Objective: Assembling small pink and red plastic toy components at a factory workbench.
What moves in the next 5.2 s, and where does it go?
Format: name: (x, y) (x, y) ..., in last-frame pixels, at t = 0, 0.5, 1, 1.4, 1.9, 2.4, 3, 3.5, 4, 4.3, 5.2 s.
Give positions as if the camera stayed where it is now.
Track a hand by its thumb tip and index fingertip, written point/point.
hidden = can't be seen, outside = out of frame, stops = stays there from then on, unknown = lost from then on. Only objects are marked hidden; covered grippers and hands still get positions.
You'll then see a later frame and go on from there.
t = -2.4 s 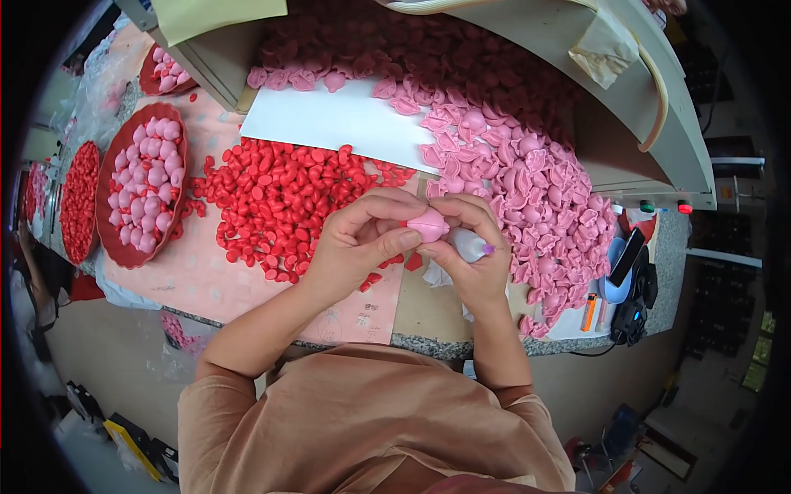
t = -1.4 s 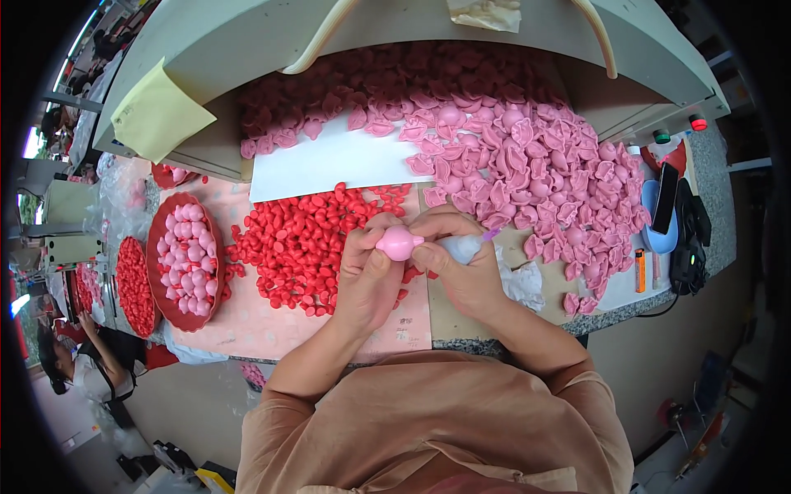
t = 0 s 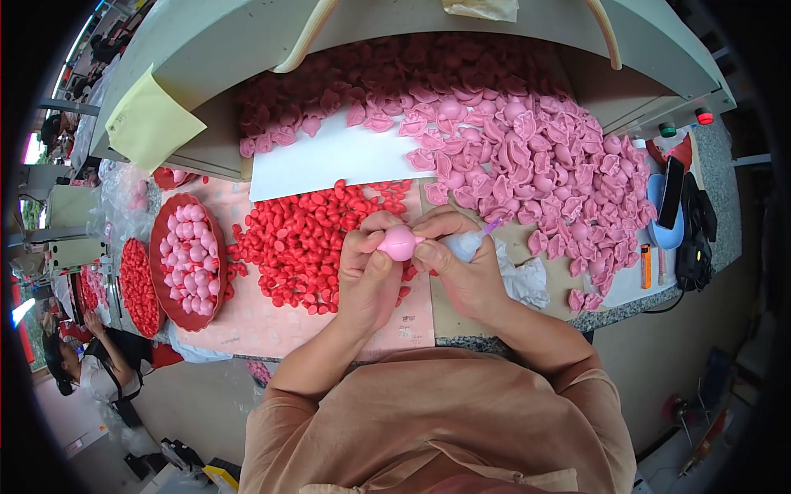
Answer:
pink toy body with red feet: (399, 242) (400, 242) (405, 231) (415, 227) (418, 225) (414, 222) (419, 227) (414, 231) (388, 231) (392, 238) (420, 243)
glue bottle with purple nozzle: (463, 245) (464, 245) (459, 238) (462, 233) (461, 237) (449, 239) (442, 241) (440, 243) (437, 246) (443, 248) (453, 248)
right hand: (420, 250)/(418, 236) (421, 249)/(418, 236) (415, 247)/(408, 215) (422, 239)/(416, 207) (426, 242)/(420, 206) (431, 233)/(413, 210) (431, 236)/(413, 211) (427, 240)/(410, 215) (399, 250)/(396, 215) (405, 251)/(400, 220) (442, 252)/(426, 218)

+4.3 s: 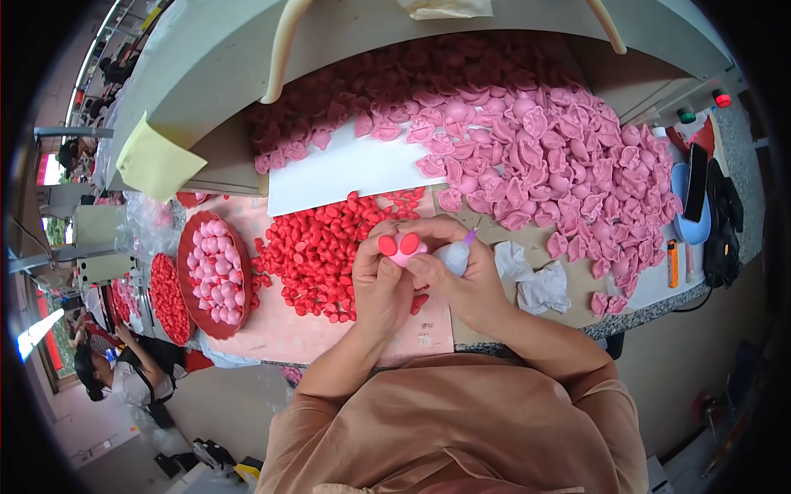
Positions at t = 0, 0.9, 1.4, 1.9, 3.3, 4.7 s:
pink toy body with red feet: (402, 248) (427, 254) (424, 259) (422, 260) (412, 221) (416, 230)
glue bottle with purple nozzle: (452, 257) (460, 258) (456, 264) (457, 264) (458, 238) (468, 236)
left hand: (389, 262)/(391, 233) (417, 274)/(403, 247) (412, 278)/(408, 249) (405, 278)/(407, 247) (416, 243)/(402, 214) (414, 250)/(402, 218)
right hand: (413, 262)/(408, 230) (449, 262)/(434, 227) (445, 272)/(431, 234) (444, 273)/(428, 230) (437, 227)/(424, 196) (436, 234)/(434, 217)

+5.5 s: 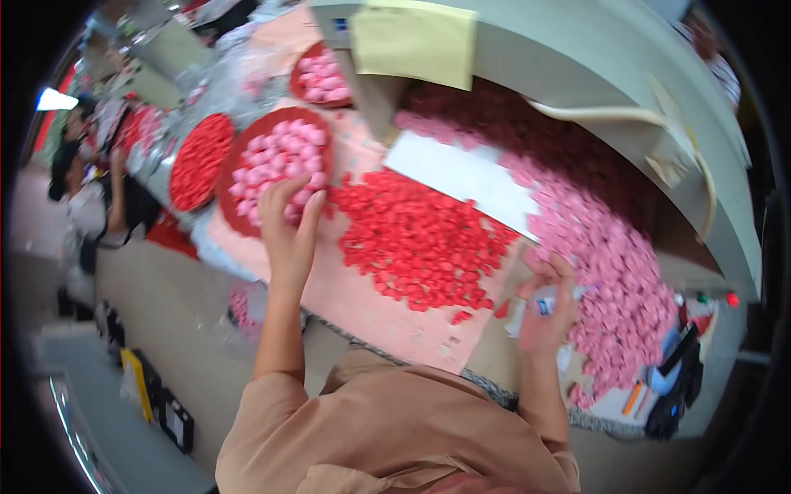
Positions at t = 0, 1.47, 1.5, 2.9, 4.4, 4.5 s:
glue bottle with purple nozzle: (550, 301) (500, 299) (495, 300) (563, 287) (534, 286) (536, 285)
pink plastic half shell: hidden (518, 164) (517, 165) (492, 249) (499, 261) (501, 261)
red plastic toy feet: hidden hidden hidden (544, 261) (511, 265) (513, 266)
left hand: (322, 202)/(310, 188) (518, 183)/(508, 173) (518, 185)/(508, 176) (496, 250)/(513, 233) (495, 261)/(506, 245) (498, 262)/(509, 247)
right hand: (565, 279)/(547, 256) (491, 303)/(497, 292) (488, 303)/(494, 291) (546, 269)/(546, 251) (509, 274)/(511, 256) (511, 274)/(511, 258)

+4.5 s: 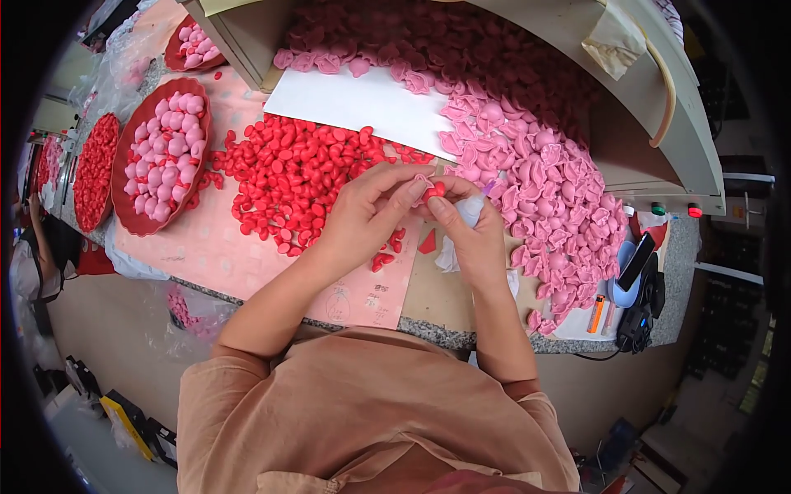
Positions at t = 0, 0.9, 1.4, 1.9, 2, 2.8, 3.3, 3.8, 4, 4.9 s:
glue bottle with purple nozzle: (467, 210) (470, 217) (466, 216) (467, 221) (469, 219) (449, 221) (441, 210) (443, 194) (450, 189) (471, 189)
pink plastic half shell: (420, 188) hidden hidden hidden hidden (415, 213) (406, 195) (399, 182) hidden hidden
red plastic toy feet: (435, 191) (446, 198) hidden hidden hidden (429, 208) (421, 195) (413, 178) (420, 174) (452, 172)
left hand: (415, 189)/(427, 170) (428, 198)/(439, 184) (433, 198)/(451, 193) (430, 197)/(454, 198) (427, 195)/(449, 199) (407, 206)/(424, 193) (397, 185)/(414, 181) (389, 160)/(405, 160) (402, 152)/(415, 156) (438, 149)/(448, 159)
right hand: (435, 202)/(433, 183) (437, 206)/(431, 195) (439, 205)/(431, 192) (442, 207)/(437, 193) (438, 208)/(432, 193) (422, 217)/(412, 210) (419, 203)/(406, 194) (422, 192)/(406, 193) (430, 186)/(415, 192) (455, 184)/(439, 184)

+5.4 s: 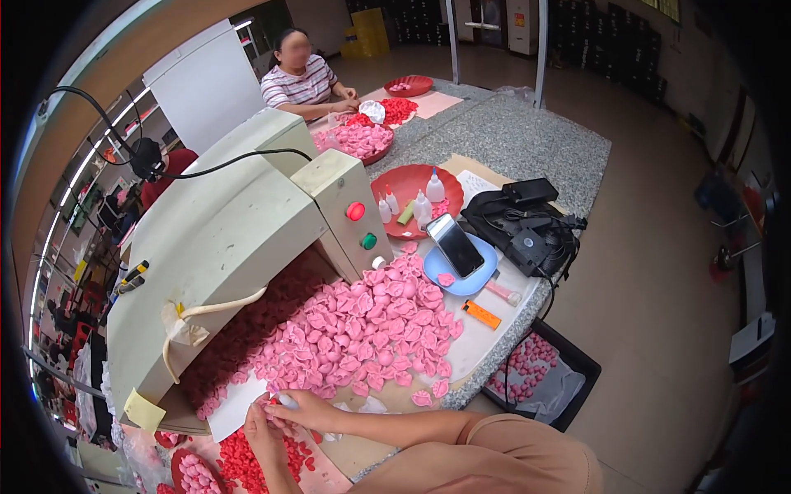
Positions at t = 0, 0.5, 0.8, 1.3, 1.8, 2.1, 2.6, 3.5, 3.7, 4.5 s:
glue bottle with purple nozzle: (287, 400) (404, 306) (409, 285) (431, 248) (424, 264) (452, 272) (301, 382) (286, 399) (280, 396) (273, 398)
pink plastic half shell: hidden hidden hidden hidden hidden hidden (289, 392) (266, 417) (276, 416) (289, 416)
red plastic toy feet: (273, 403) (259, 413) (261, 404) (279, 400) (280, 401) (281, 400) (295, 406) (263, 424) (271, 423) (283, 420)
pink plastic half shell: (445, 279) (445, 279) (450, 274) (424, 220) (410, 245) hidden hidden hidden hidden hidden
left hand: (254, 404)/(268, 395) (245, 411)/(256, 400) (246, 401)/(258, 391) (264, 394)/(277, 385) (264, 397)/(277, 387) (265, 395)/(279, 385) (281, 402)/(287, 388) (253, 426)/(263, 405) (256, 426)/(272, 403) (270, 420)/(284, 407)
right hand: (270, 407)/(273, 413) (387, 313)/(390, 300) (403, 286)/(407, 271) (424, 229)/(421, 203) (409, 252)/(409, 233) (431, 265)/(430, 258) (297, 386)/(297, 386) (291, 404)/(289, 397) (292, 404)/(287, 391) (285, 401)/(294, 385)

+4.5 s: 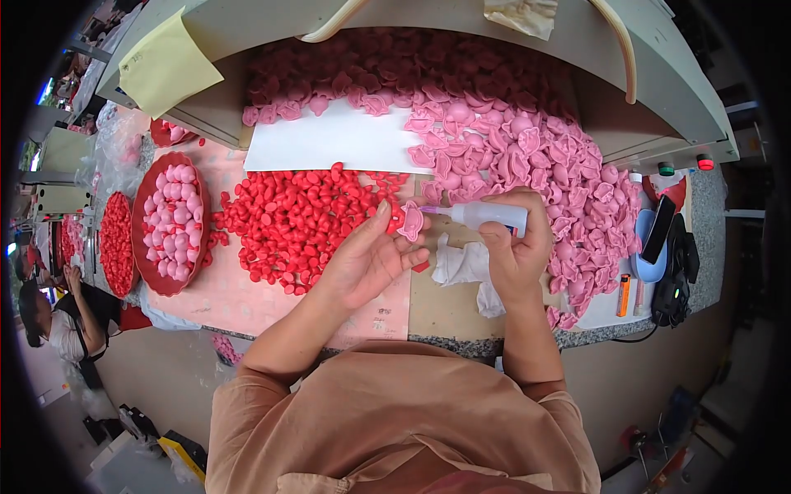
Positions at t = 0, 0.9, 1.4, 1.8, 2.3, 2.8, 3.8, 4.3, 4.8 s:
glue bottle with purple nozzle: (487, 216) (483, 219) (483, 220) (482, 220) (489, 216) (444, 221) (438, 220) stops
pink plastic half shell: (412, 220) (413, 221) (413, 222) (413, 222) (413, 219) (342, 179) (329, 173) (317, 160) (300, 160)
red plastic toy feet: (395, 217) (397, 219) (398, 220) (398, 220) (397, 217) (324, 182) (308, 176) (301, 165) (286, 165)
orange lighter: (623, 296) (623, 296) (623, 296) (623, 296) (623, 296) (623, 296) (631, 295) (497, 221) (491, 212)
left hand: (377, 204)/(412, 200) (383, 206)/(409, 203) (383, 206)/(407, 205) (383, 206)/(407, 206) (383, 204)/(410, 202) (306, 173)/(352, 158) (297, 172)/(339, 149) (276, 162)/(323, 140) (261, 164)/(305, 141)
right hand: (478, 224)/(493, 204) (467, 228)/(489, 208) (466, 229)/(488, 208) (465, 231)/(488, 207) (474, 224)/(494, 204) (439, 236)/(449, 211) (630, 308)/(638, 297) (506, 213)/(508, 219) (489, 201)/(502, 185)

